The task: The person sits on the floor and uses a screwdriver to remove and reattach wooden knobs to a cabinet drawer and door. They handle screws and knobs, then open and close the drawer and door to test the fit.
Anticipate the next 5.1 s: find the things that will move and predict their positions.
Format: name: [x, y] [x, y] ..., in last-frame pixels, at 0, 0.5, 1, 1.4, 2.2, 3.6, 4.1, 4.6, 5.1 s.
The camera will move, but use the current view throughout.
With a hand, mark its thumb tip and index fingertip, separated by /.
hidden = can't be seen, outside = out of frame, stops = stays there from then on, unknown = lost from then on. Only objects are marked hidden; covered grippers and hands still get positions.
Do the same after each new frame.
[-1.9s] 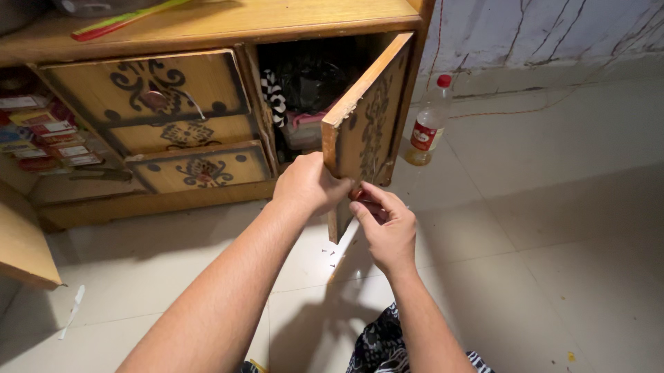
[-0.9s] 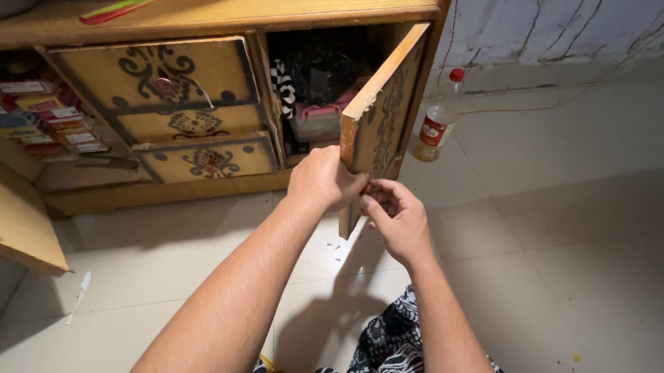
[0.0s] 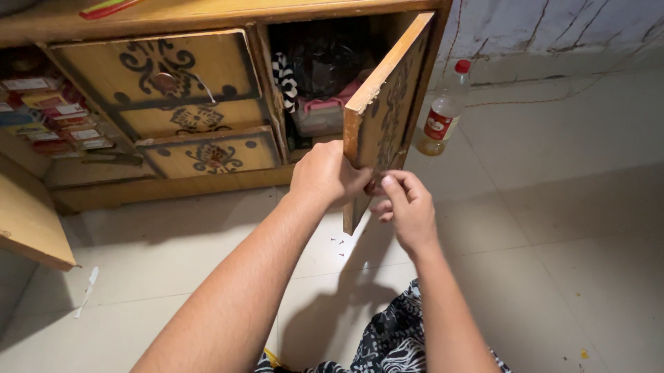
right hand: [385, 180]/[379, 182] [384, 173]/[371, 192] [378, 173]/[367, 197] [373, 177]/[368, 191] [381, 175]/[374, 179] [385, 173]/[378, 176] [382, 169]/[373, 182] [384, 175]/[374, 186] [383, 170]/[367, 199]

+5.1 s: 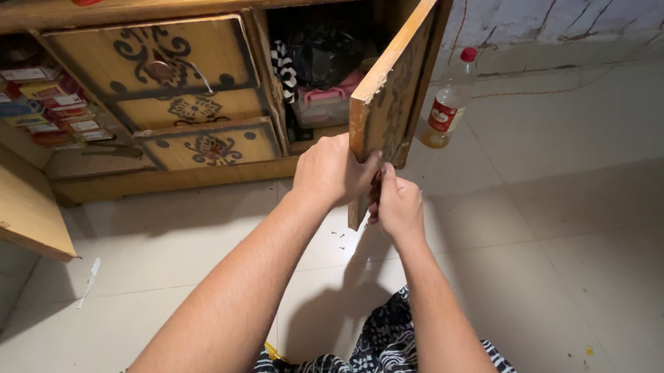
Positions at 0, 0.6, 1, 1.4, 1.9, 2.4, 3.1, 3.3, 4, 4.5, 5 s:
right hand: [388, 165]/[372, 194] [385, 166]/[374, 195] [382, 172]/[373, 186] [375, 183]/[375, 175] [386, 171]/[382, 180] [383, 174]/[381, 180] [394, 166]/[379, 197] [386, 174]/[381, 191] [392, 166]/[378, 199] [394, 166]/[378, 199] [390, 165]/[375, 207]

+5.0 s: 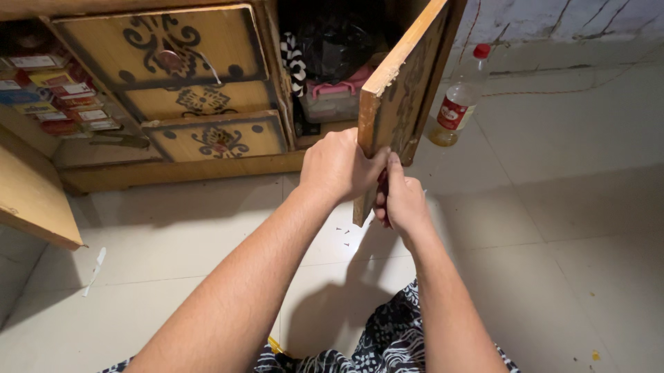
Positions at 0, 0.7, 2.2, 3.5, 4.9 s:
right hand: [397, 156]/[381, 199] [397, 159]/[383, 195] [392, 164]/[382, 191] [383, 178]/[382, 174] [390, 166]/[383, 178]

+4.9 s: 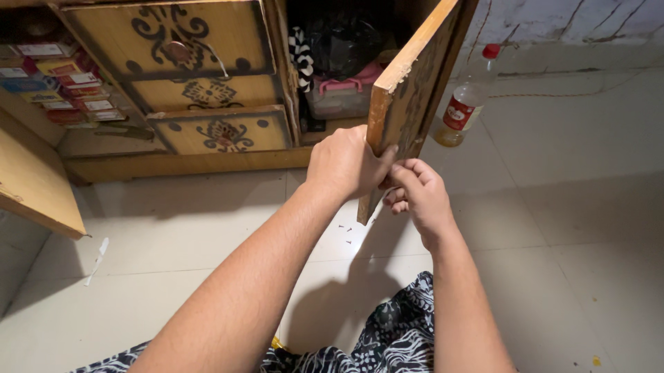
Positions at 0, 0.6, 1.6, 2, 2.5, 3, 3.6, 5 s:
wooden cabinet door with chipped edge: [409, 91] [404, 90] [418, 74] [454, 128] stops
round brown wooden knob: [389, 178] [406, 177] [336, 223] [365, 208] [370, 215] hidden hidden hidden
wooden drawer with bangles and trinkets: [172, 39] [172, 39] [172, 39] [175, 35] [131, 47] [126, 230] [174, 274] [206, 270]
round brown knob with string: [176, 52] [176, 52] [176, 52] [186, 52] [161, 100] [156, 328] [207, 328] hidden
left hand: [393, 151]/[376, 151] [388, 149]/[372, 146] [230, 144]/[223, 148] [179, 34]/[201, 58] [138, 64]/[176, 93] [114, 301]/[139, 312] [195, 313]/[222, 319] [128, 305]/[109, 324]
right hand: [398, 164]/[390, 176] [414, 163]/[404, 175] [318, 204]/[334, 166] [362, 186]/[395, 170] [362, 186]/[360, 174] [294, 210]/[261, 238] [287, 238]/[273, 260] [276, 248]/[284, 255]

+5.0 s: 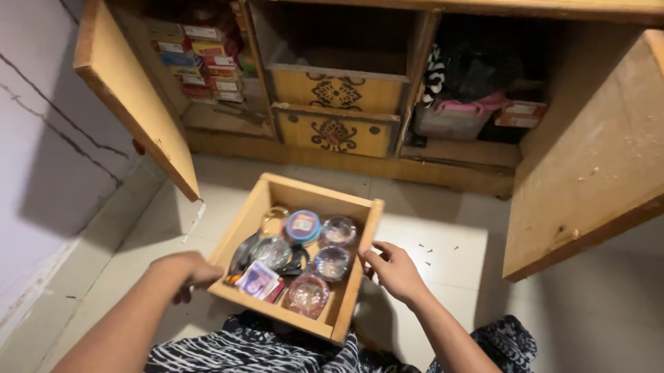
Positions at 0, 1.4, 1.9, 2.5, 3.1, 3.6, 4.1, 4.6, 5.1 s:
wooden drawer with bangles and trinkets: [298, 257] [285, 262] [294, 260] [298, 255] stops
round brown knob with string: hidden [361, 276] [371, 274] hidden hidden hidden [375, 274] stops
left hand: [218, 274]/[200, 288] [344, 226]/[339, 235] [369, 229]/[362, 243] [372, 226]/[365, 241] [370, 225]/[363, 240] [370, 226]/[363, 241] [371, 225]/[363, 240] [371, 224]/[361, 240] [378, 227]/[354, 246]
right hand: [364, 250]/[366, 258] [360, 266]/[358, 286] [373, 257]/[369, 286] [377, 254]/[374, 277] [373, 262]/[374, 268] [374, 261]/[371, 269] [374, 262]/[375, 277] [374, 259]/[374, 279] [371, 270]/[371, 270]

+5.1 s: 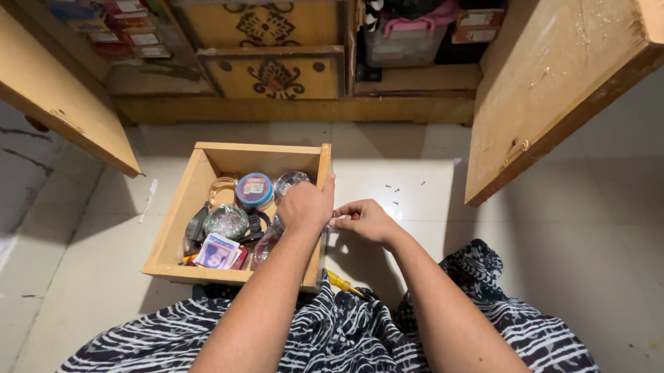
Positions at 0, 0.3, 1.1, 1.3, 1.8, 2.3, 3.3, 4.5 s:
right hand: [333, 221]/[334, 221] [331, 221]/[332, 223] [335, 211]/[336, 215] [339, 205]/[340, 216] [334, 206]/[334, 228] [336, 206]/[333, 232] [338, 203]/[338, 229] [335, 222]/[338, 213]

